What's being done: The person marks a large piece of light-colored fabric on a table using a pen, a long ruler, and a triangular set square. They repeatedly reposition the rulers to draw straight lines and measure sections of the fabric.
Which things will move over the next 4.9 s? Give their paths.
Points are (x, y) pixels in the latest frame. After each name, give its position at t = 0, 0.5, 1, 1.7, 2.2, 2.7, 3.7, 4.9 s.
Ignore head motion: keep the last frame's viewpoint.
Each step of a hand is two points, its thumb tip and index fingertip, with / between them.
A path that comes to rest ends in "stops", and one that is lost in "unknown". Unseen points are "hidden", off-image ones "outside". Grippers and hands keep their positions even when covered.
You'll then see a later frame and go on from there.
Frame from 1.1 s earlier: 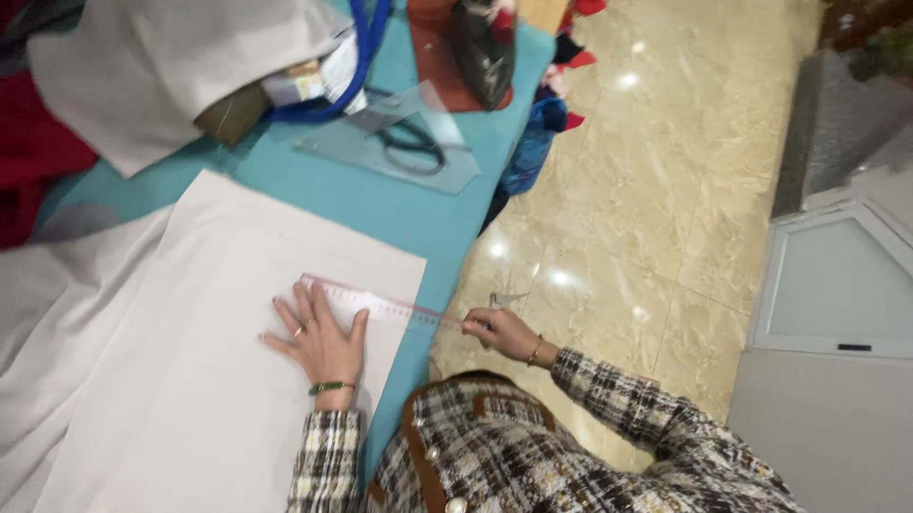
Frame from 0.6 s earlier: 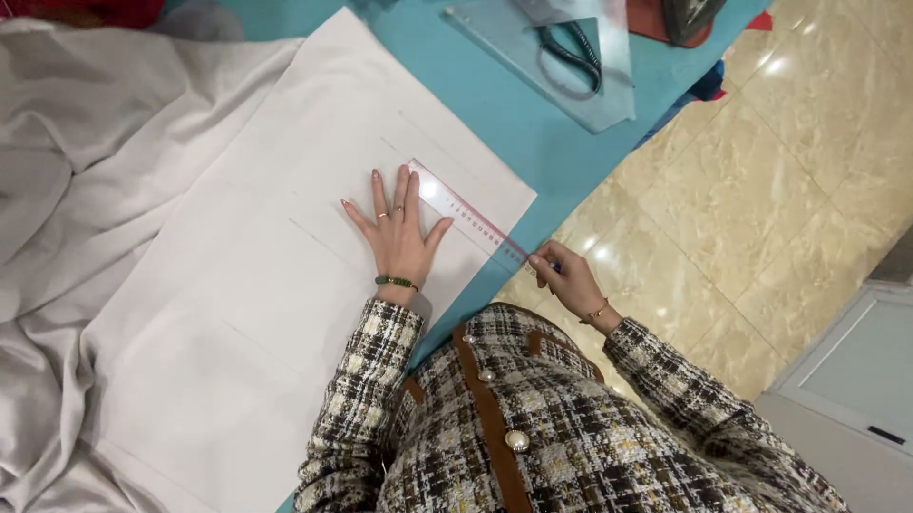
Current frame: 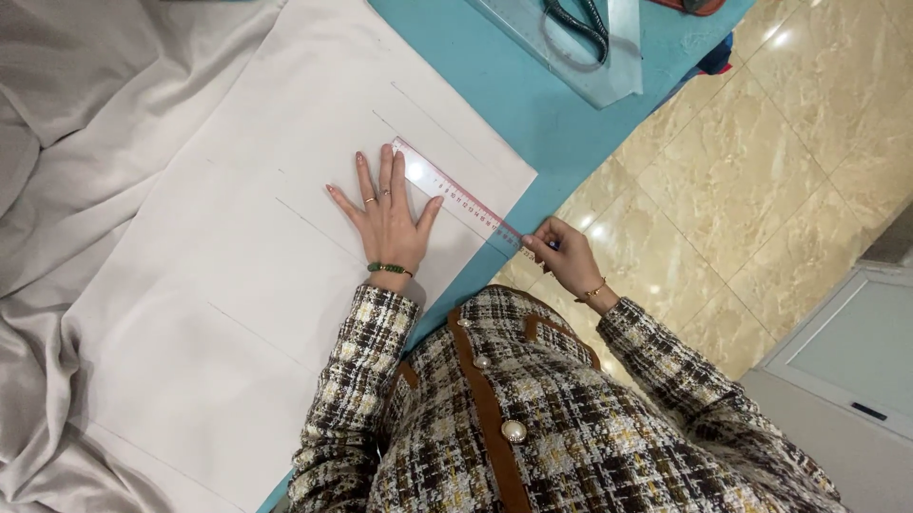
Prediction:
long clear ruler with red markings: (505, 239) (502, 233) (502, 235) (500, 233) (499, 231) (504, 238) (601, 288) (599, 277)
blue pen: (551, 244) hidden hidden (456, 100) (454, 103) (389, 109) (585, 253) (579, 228)
left hand: (441, 194)/(396, 151) (441, 192)/(389, 148) (442, 190)/(395, 150) (449, 187)/(402, 147) (447, 191)/(398, 143) (449, 193)/(402, 148) (513, 233)/(501, 192) (513, 237)/(499, 188)
right hand: (522, 237)/(534, 243) (518, 231)/(536, 238) (534, 203)/(539, 203) (447, 90)/(454, 93) (442, 105)/(446, 105) (380, 115)/(380, 110) (559, 247)/(565, 248) (555, 232)/(560, 226)

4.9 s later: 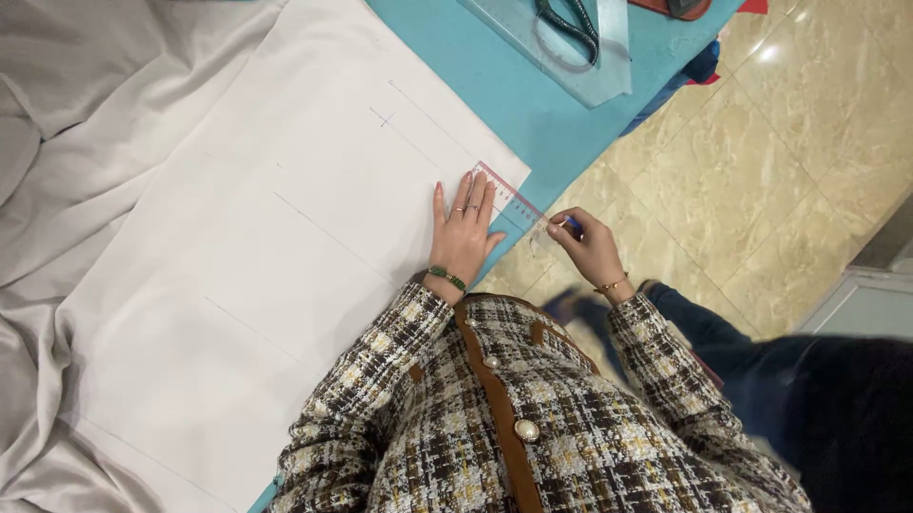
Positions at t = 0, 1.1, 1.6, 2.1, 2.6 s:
long clear ruler with red markings: (592, 272) (576, 257) (574, 248) (524, 207) (525, 197)
blue pen: (572, 225) (489, 140) (554, 121) (568, 213) (571, 199)
left hand: (507, 233)/(493, 184) (507, 238)/(492, 183) (487, 219)/(469, 169) (409, 166)/(377, 128) (419, 154)/(380, 126)
right hand: (549, 229)/(553, 223) (477, 133)/(482, 146) (539, 121)/(536, 132) (547, 238)/(550, 200) (549, 228)/(555, 195)

